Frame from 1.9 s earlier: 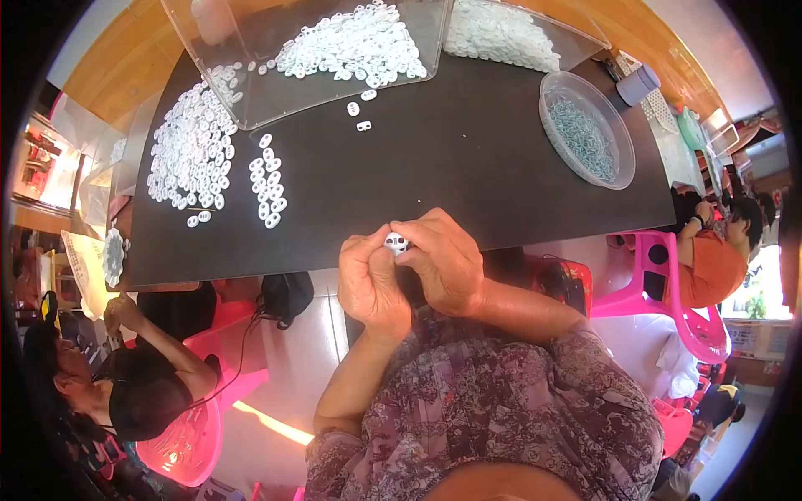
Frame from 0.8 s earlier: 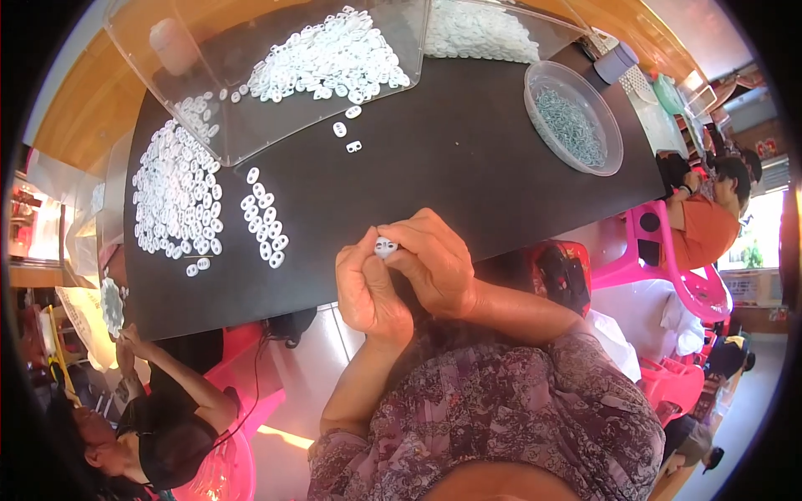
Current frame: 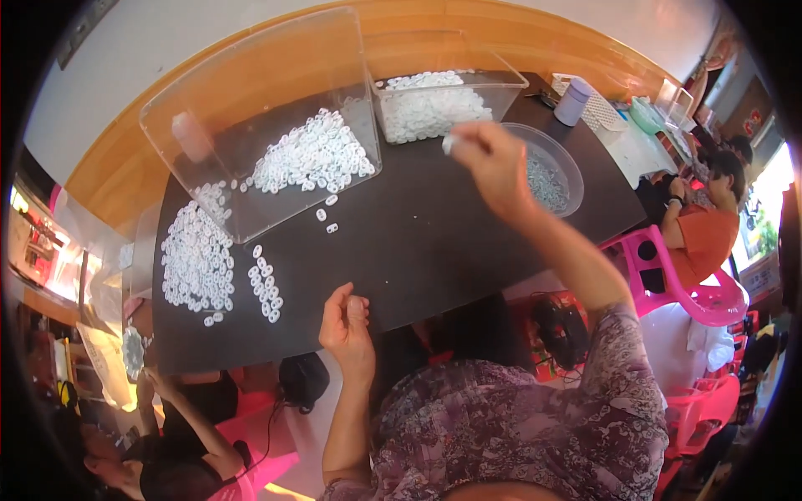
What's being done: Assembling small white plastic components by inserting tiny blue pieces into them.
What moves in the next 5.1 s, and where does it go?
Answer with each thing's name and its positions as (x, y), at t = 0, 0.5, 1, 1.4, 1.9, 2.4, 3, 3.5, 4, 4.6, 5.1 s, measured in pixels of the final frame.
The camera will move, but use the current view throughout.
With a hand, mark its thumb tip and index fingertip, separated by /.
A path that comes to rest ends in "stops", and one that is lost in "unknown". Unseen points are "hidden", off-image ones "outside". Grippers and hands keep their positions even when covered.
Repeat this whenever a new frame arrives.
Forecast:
large clear plastic bin: (269, 125) (269, 125) (269, 125) (269, 125) (269, 125) (269, 125) (283, 126) (283, 128) (285, 134) (288, 119) (288, 119)
heap of white oval plastic pieces: (315, 155) (315, 155) (315, 155) (315, 155) (315, 155) (316, 153) (334, 154) (328, 159) (326, 169) (323, 172) (332, 193)
left hand: (355, 298)/(350, 285) (322, 250)/(319, 235) (336, 222)/(333, 199) (340, 231)/(339, 214) (266, 169)/(250, 176) (265, 156)/(250, 167) (299, 152)/(294, 155) (325, 169)/(306, 158) (222, 198)/(204, 200) (218, 198)/(215, 191) (216, 201)/(212, 193)
right hand: (458, 147)/(460, 135) (462, 99)/(460, 87) (503, 171)/(503, 165) (414, 190)/(410, 186) (372, 178)/(368, 169) (352, 135)/(345, 113) (382, 111)/(381, 95) (372, 110)/(387, 107) (378, 112)/(375, 115) (383, 120)/(379, 122) (381, 125)/(382, 115)

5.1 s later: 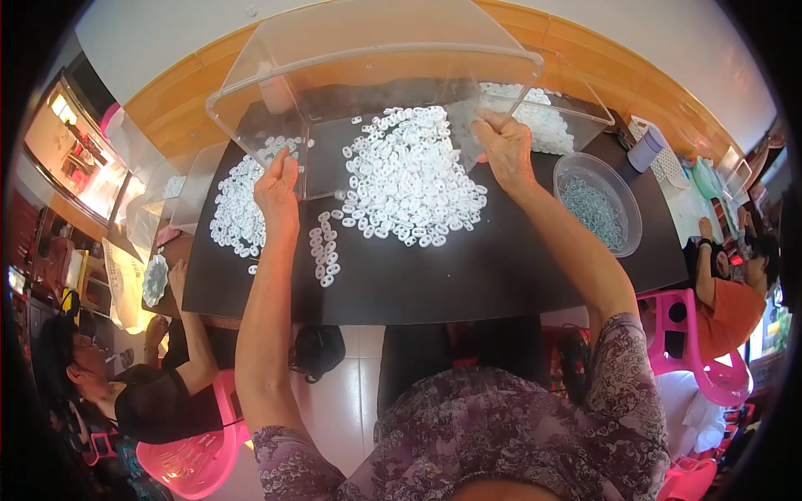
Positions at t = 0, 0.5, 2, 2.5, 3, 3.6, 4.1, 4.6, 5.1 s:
large clear plastic bin: (378, 95) (385, 89) (347, 43) (372, 62) (371, 72) (379, 81) (378, 92) (376, 83) (377, 99)
heap of white oval plastic pieces: (411, 178) (411, 187) (417, 199) stops
left hand: (291, 156)/(287, 147) (291, 163)/(284, 151) (273, 100)/(270, 100) (290, 98)/(292, 93) (294, 105)/(294, 102) (290, 103)/(291, 100) (291, 114)/(293, 113) (287, 104)/(290, 107) (293, 91)/(293, 103)
right hand: (474, 124)/(474, 115) (481, 135)/(480, 122) (462, 31)/(459, 27) (455, 38)/(459, 41) (450, 47)/(456, 50) (469, 69)/(468, 59) (475, 77)/(468, 64) (460, 59)/(452, 49) (454, 65)/(449, 59)

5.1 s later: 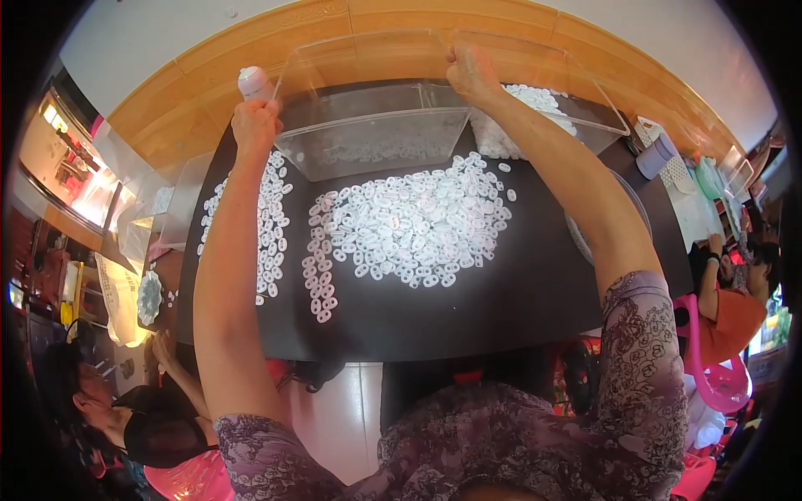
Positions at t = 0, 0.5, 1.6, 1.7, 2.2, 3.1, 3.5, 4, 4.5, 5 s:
left hand: (276, 100)/(277, 113) (268, 183)/(257, 170) (317, 282)/(307, 256) (314, 274)/(303, 250) (314, 256)/(297, 238) (360, 219)/(330, 189) (357, 211)/(339, 186) (356, 206)/(334, 183) (363, 204)/(346, 178) (381, 211)/(371, 185)
right hand: (455, 67)/(449, 59) (478, 116)/(466, 106) (529, 266)/(523, 264) (528, 273)/(522, 271) (530, 283)/(525, 280) (534, 294)/(531, 293) (535, 282)/(533, 279) (491, 177)/(498, 173) (461, 171)/(466, 157) (449, 192)/(452, 188)

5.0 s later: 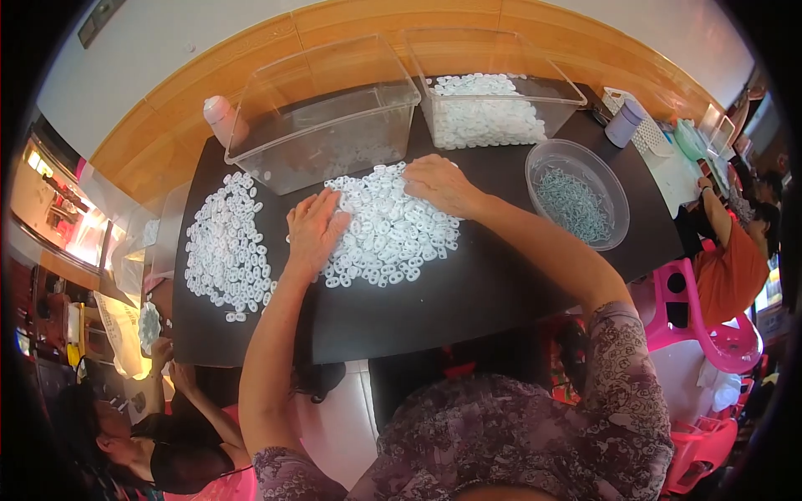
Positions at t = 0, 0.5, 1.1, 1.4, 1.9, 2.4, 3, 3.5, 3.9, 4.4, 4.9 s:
left hand: (347, 217)/(336, 193) (355, 202)/(342, 178) (319, 220)/(301, 197) (327, 231)/(305, 212) (320, 224)/(306, 206) (306, 250)/(309, 229) (297, 239)/(298, 220) (296, 244)/(295, 227) (285, 240)/(286, 222) (288, 234)/(301, 215) (306, 238)/(304, 234)
right hand: (410, 190)/(415, 185) (387, 187)/(388, 175) (382, 187)/(376, 171) (359, 197)/(364, 188) (385, 190)/(381, 179) (442, 213)/(436, 207) (474, 227)/(466, 225) (481, 237)/(472, 236) (474, 255)/(470, 252) (479, 270)/(473, 268) (454, 276)/(448, 273)

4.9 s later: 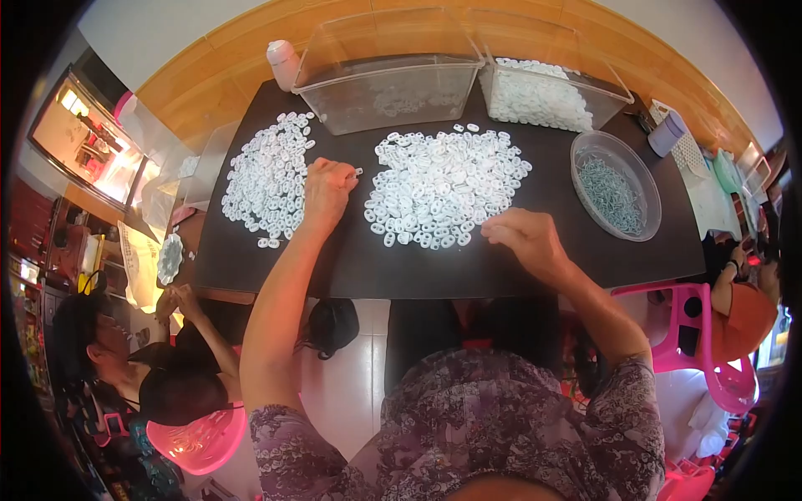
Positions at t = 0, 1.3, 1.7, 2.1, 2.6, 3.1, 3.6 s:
small white oval plastic piece: hidden hidden hidden (467, 247) (472, 252) (479, 265) (487, 273)
left hand: (353, 181)/(352, 176) (324, 180)/(327, 175) (429, 235)/(428, 219) (465, 255)/(464, 242) (467, 252)/(466, 245) (481, 267)/(476, 253) (485, 270)/(485, 267)
right hand: (495, 232)/(490, 229) (396, 166)/(404, 163) (461, 237)/(462, 234) (475, 254)/(471, 252) (482, 248)/(483, 233) (489, 254)/(490, 246) (606, 202)/(605, 193)

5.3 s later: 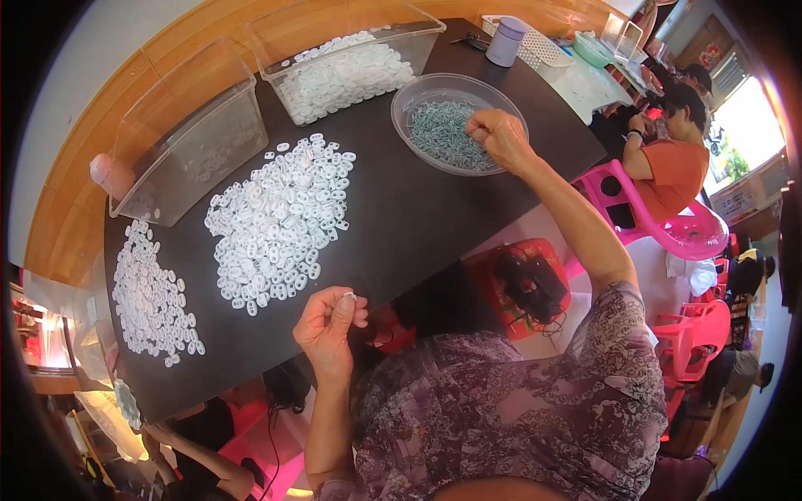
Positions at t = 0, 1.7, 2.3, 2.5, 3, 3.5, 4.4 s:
small white oval plastic piece: (350, 296) (350, 296) (351, 297) (349, 298) (352, 293) (353, 293) (333, 261)
pinch of tiny blue springs: hidden hidden hidden hidden (354, 207) (353, 208) (337, 255)
left hand: (347, 294)/(348, 292) (345, 296)/(347, 291) (346, 296)/(348, 293) (345, 296)/(347, 293) (349, 294)/(351, 289) (350, 294)/(352, 289) (329, 267)/(330, 255)
right hand: (476, 130)/(474, 128) (473, 132)/(474, 135) (472, 127)/(469, 125) (465, 129)/(462, 120) (361, 202)/(353, 193) (360, 205)/(359, 202) (344, 253)/(345, 252)

